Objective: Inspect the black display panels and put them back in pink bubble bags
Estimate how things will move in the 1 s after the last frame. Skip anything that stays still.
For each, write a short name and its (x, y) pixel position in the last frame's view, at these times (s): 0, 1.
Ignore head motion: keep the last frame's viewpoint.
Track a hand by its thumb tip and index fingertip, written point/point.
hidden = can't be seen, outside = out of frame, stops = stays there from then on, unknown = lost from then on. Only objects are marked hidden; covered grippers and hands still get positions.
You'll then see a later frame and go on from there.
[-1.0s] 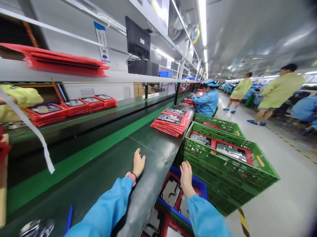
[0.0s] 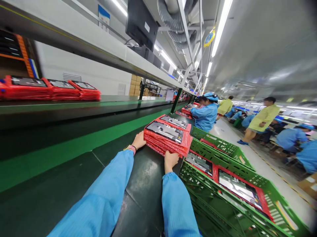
stack of pink bubble bags with panels: (167, 139) (163, 144)
left hand: (149, 135)/(148, 132) (136, 131)/(139, 132)
right hand: (171, 148)/(175, 148) (174, 155)/(177, 155)

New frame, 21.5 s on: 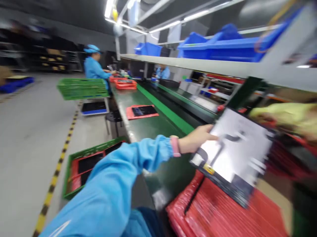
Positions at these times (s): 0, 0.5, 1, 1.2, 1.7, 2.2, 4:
black display panel: (234, 153) (249, 169) (267, 188) (276, 197) (286, 202) (287, 203) (310, 222)

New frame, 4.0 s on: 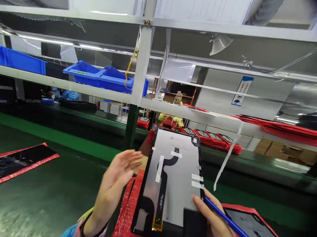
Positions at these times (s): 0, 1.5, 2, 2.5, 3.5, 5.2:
black display panel: (171, 183) (173, 192) (177, 187) (165, 177) (147, 163) hidden
blue pen: (225, 218) hidden outside (205, 226) (185, 204) hidden
clear protective film: hidden (173, 192) (177, 187) (164, 161) (160, 167) (148, 156)
left hand: (136, 166)/(136, 151) (153, 192)/(165, 188) (161, 220)/(166, 229) (143, 164)/(141, 167) (135, 198)/(137, 199) (123, 155)/(123, 155)

